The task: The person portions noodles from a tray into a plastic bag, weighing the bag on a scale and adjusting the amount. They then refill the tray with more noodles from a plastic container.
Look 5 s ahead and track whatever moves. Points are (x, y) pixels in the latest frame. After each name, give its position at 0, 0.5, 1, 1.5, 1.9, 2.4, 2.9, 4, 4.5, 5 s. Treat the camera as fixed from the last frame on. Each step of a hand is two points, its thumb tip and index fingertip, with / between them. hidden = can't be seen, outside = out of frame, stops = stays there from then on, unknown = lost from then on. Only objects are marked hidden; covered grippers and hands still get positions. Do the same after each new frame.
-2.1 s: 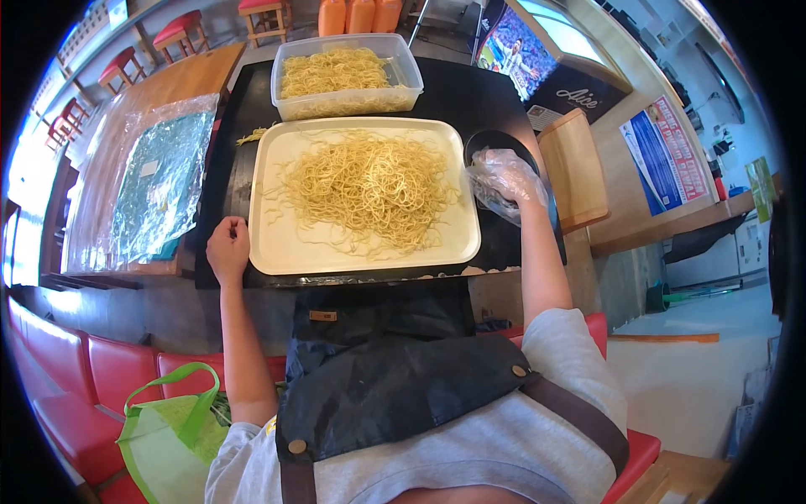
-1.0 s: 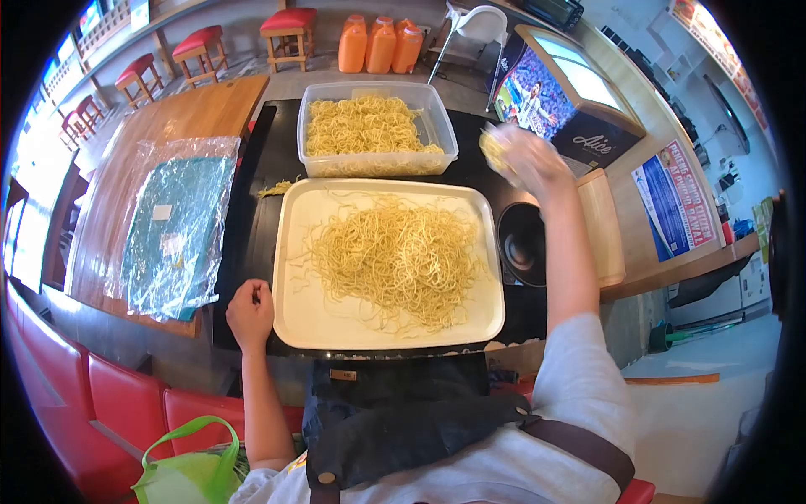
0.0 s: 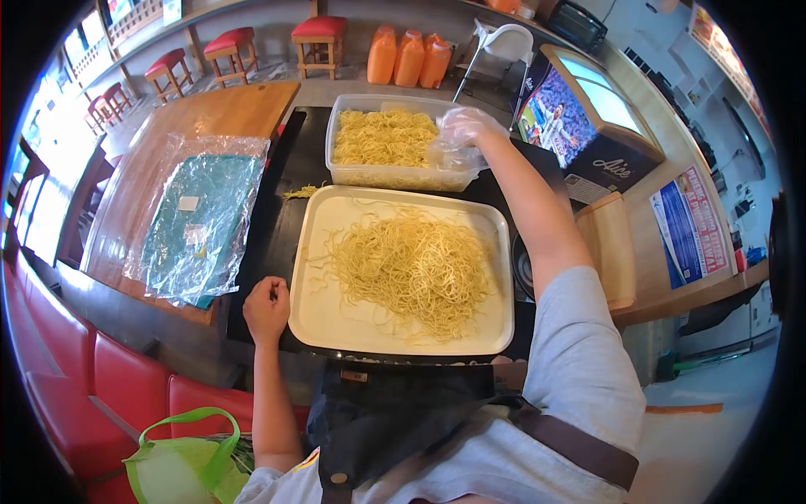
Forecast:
portion of yellow noodles: hidden hidden hidden (427, 297) (512, 297) (656, 186) (598, 232) (545, 284) stops
left hand: (278, 279)/(278, 280) (478, 343)/(471, 324) (466, 380)/(472, 379) (451, 409)/(460, 396) (274, 290)/(275, 288) (267, 284)/(269, 286) (269, 284)/(270, 285) stops
right hand: (446, 137)/(447, 130) (479, 273)/(494, 249) (573, 315)/(554, 296) (429, 276)/(433, 258) (527, 207)/(513, 197) (711, 119)/(704, 103) (644, 170)/(645, 161) (580, 281)/(579, 277) (628, 205)/(620, 209) (732, 163)/(716, 161)

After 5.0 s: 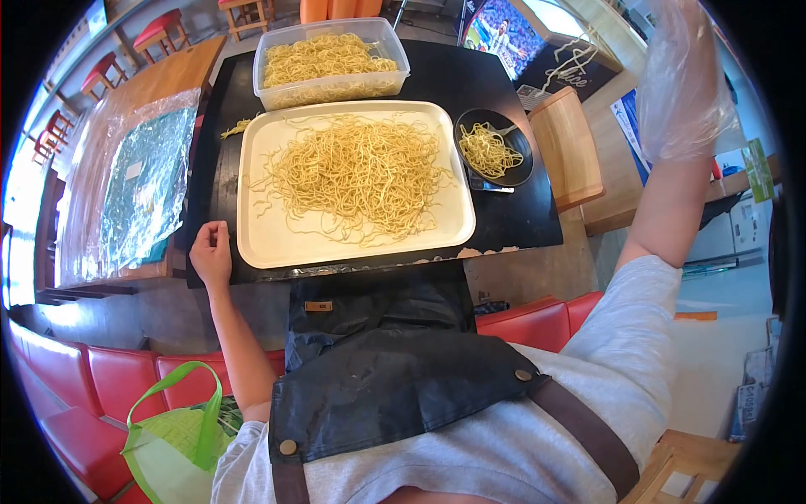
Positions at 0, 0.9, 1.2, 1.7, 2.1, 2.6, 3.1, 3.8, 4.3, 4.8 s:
right hand: outside/(647, 3) (526, 90)/(523, 90) (613, 29)/(604, 27) (496, 50)/(499, 54) (497, 118)/(503, 125) (582, 29)/(574, 34) (509, 42)/(506, 51) (557, 93)/(561, 101) (629, 21)/(623, 7) (522, 7)/outside

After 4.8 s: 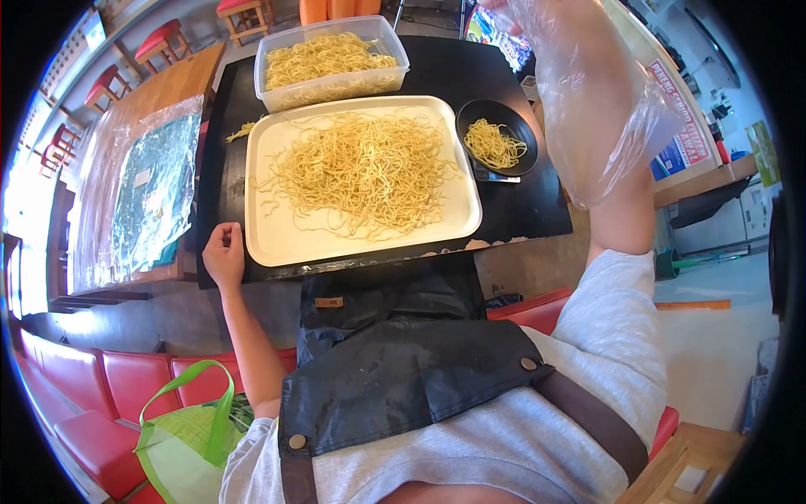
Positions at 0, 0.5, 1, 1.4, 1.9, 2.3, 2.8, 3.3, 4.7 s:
portion of yellow noodles: (494, 144) (473, 141) (488, 145) (473, 138) (477, 141) (480, 145) (477, 140) (388, 22) hidden
right hand: outside (486, 136)/(483, 128) (491, 133)/(479, 124) (478, 134)/(482, 129) (479, 126)/(483, 124) (483, 137)/(480, 131) (477, 133)/(481, 129) (397, 18)/(393, 17) (364, 172)/(364, 169)

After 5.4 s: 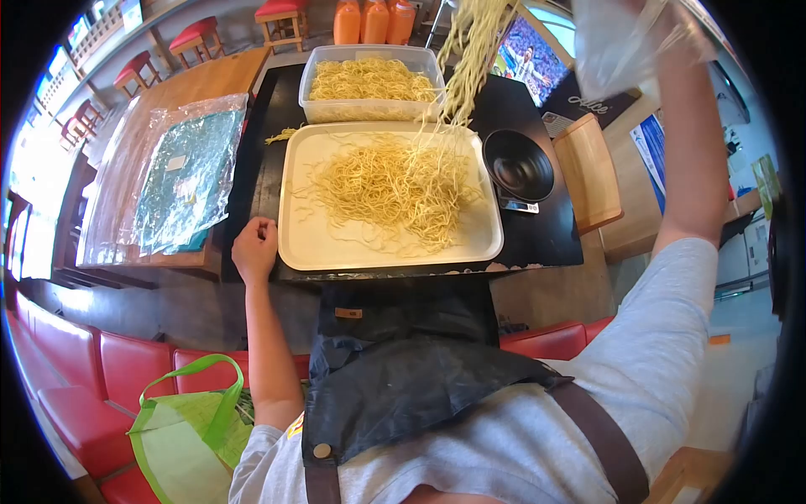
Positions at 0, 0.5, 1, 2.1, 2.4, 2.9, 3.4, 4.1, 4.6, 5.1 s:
portion of yellow noodles: (472, 50) (584, 61) (516, 169) (516, 169) (516, 169) (516, 169) (516, 169) (511, 168) stops
right hand: outside (621, 26)/(613, 20) (587, 146)/(581, 138) (540, 178)/(548, 178) (563, 131)/(567, 133) (616, 55)/(615, 18) (527, 87)/(525, 87) (506, 164)/(512, 154) (517, 155)/(514, 147) (515, 163)/(516, 158)

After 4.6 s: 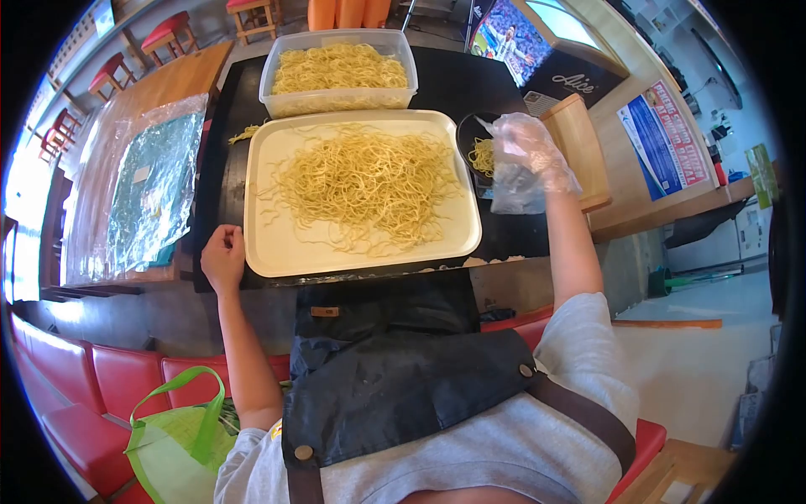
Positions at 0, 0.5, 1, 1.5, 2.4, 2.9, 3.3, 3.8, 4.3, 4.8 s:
portion of yellow noodles: (484, 156) (485, 161) (443, 94) (397, 35) hidden hidden hidden hidden hidden hidden
left hand: (237, 226)/(235, 229) (236, 227)/(234, 230) (235, 226)/(234, 229) (234, 226)/(232, 230) (235, 231)/(234, 233) (185, 201)/(176, 202) (148, 212)/(143, 209) (151, 215)/(147, 216) (208, 125)/(207, 126) (172, 161)/(164, 163)
right hand: (495, 142)/(492, 132) (493, 150)/(495, 145) (474, 148)/(483, 152) (398, 22)/(398, 24) (375, 33)/(375, 39) (540, 177)/(538, 166) (565, 238)/(565, 232) (548, 221)/(547, 217) (550, 219)/(549, 216) (547, 237)/(549, 233)

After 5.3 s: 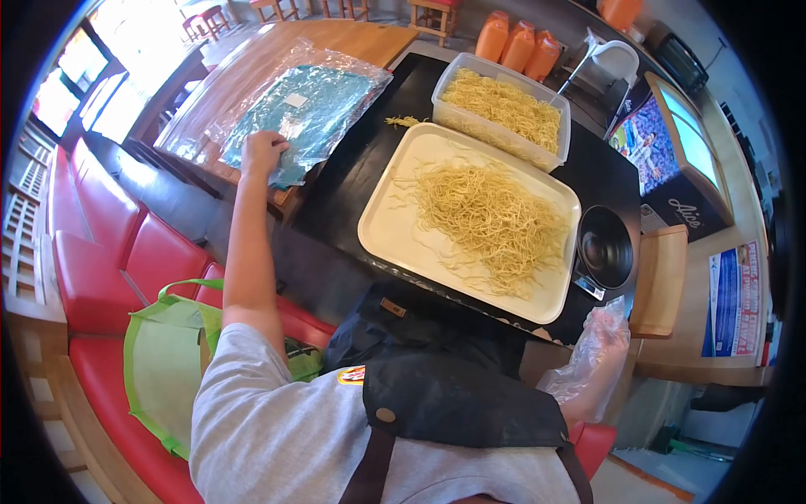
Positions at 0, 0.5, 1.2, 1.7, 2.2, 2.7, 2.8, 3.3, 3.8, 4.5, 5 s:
clear plastic sheet with white label: (291, 108) (290, 107) (289, 107) (289, 104) (289, 103) (287, 99) (290, 98) (285, 100) (483, 53) (523, 112) (525, 116)
left hand: (287, 143)/(284, 136) (290, 126)/(290, 121) (274, 147)/(272, 143) (368, 94)/(368, 93) (340, 119)/(326, 114) (309, 121)/(298, 112) (305, 129)/(300, 120) (291, 110)/(292, 109) (476, 80)/(493, 80) (485, 120)/(489, 119) (467, 78)/(446, 59)
right hand: (598, 313)/(602, 310) (598, 314)/(602, 312) (591, 311)/(597, 305) (595, 303)/(598, 297) (587, 317)/(593, 311) (582, 312)/(588, 306) (582, 314)/(588, 308) (579, 312)/(584, 305) (592, 322)/(590, 327) (593, 325)/(591, 329) (622, 233)/(624, 233)

